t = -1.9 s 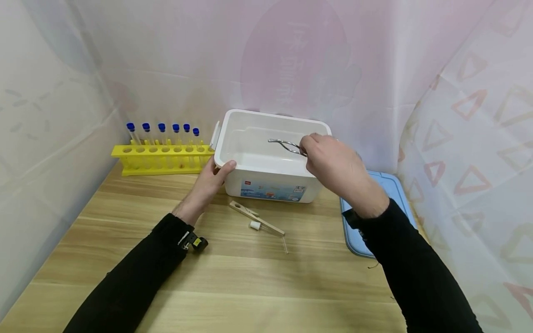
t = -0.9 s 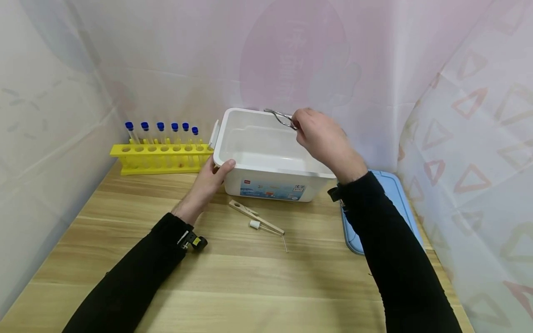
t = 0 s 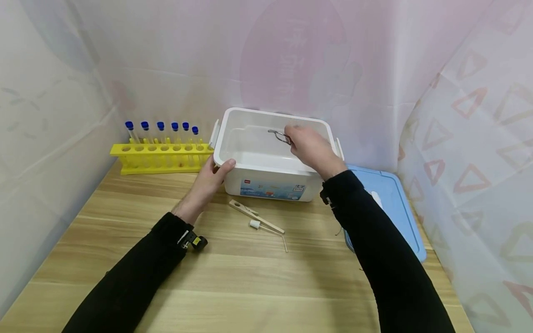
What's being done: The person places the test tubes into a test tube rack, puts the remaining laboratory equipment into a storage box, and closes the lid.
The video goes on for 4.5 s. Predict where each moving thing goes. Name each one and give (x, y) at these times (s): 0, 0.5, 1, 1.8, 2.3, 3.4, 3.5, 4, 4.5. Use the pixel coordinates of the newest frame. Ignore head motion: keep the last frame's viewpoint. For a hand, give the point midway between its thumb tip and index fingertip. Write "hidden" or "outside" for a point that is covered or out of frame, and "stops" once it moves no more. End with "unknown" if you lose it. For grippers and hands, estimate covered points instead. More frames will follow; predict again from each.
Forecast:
metal crucible tongs: (285, 139) (283, 146) (282, 150) (267, 166) stops
right hand: (283, 143) (282, 151) (282, 156) (277, 161) (275, 154) (278, 146) (278, 147) (274, 157) (270, 168)

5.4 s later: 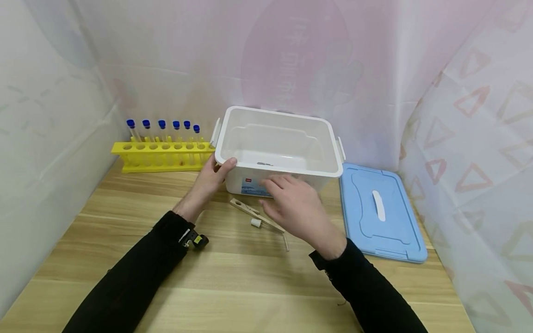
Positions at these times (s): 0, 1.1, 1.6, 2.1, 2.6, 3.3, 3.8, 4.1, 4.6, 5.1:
test tube brush with white head: (262, 226) (262, 226) (255, 224) (255, 225) (254, 226) (259, 199) (268, 177) (274, 163) (281, 143) (279, 135)
right hand: (254, 192) (250, 222) (251, 225) (252, 224) (250, 224) (262, 199) (271, 179) (279, 164) (283, 145) (281, 137)

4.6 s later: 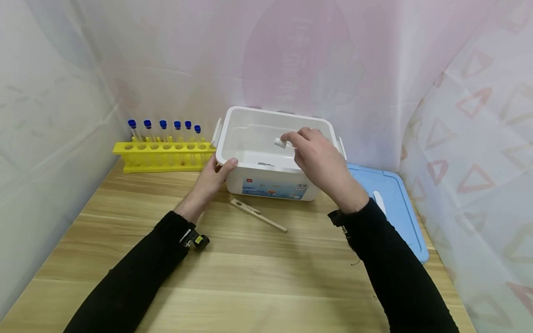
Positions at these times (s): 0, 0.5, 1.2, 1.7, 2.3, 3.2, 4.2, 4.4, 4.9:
test tube brush with white head: (281, 143) (280, 135) (276, 136) (277, 141) (286, 158) hidden hidden hidden hidden
right hand: (284, 145) (282, 137) (276, 138) (275, 142) (283, 157) (291, 160) (277, 146) stops

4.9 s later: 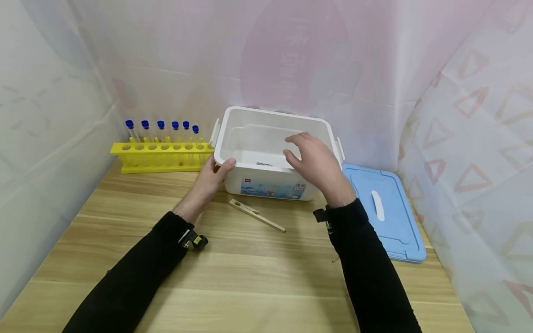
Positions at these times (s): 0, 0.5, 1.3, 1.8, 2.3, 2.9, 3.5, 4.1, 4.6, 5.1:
wooden test tube clamp: (257, 215) (257, 215) (257, 215) (257, 215) (257, 215) (251, 211) (249, 214) (248, 206) (248, 197) (258, 174)
right hand: (278, 147) (274, 157) (266, 181) (260, 195) (253, 206) (251, 211) (254, 210) (254, 206) (258, 198) (268, 178)

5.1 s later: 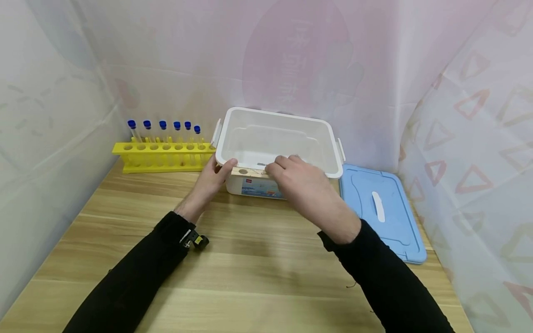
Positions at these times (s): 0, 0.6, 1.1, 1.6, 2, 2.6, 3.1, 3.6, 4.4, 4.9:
wooden test tube clamp: (258, 174) (274, 147) (279, 141) (276, 145) (274, 154) (277, 166) hidden hidden hidden hidden
right hand: (268, 178) (281, 151) (281, 144) (277, 147) (281, 155) (285, 158) (279, 169) (275, 153) (297, 147) (317, 151)

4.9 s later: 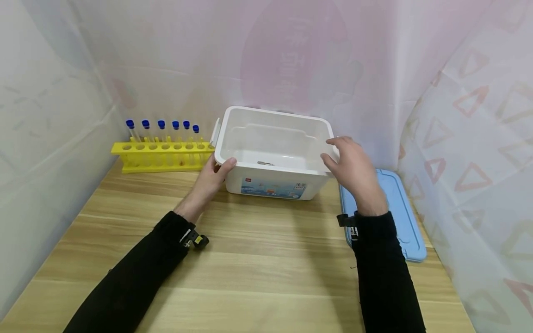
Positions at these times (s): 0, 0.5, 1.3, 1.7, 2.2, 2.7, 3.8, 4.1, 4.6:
blue storage box lid with white handle: (393, 210) (393, 210) (393, 210) (393, 210) (383, 209) (382, 209) (397, 186) (402, 177) (408, 160)
right hand: (317, 149) (337, 156) (365, 170) (373, 186) (372, 202) (373, 206) (388, 184) (393, 176) (398, 163)

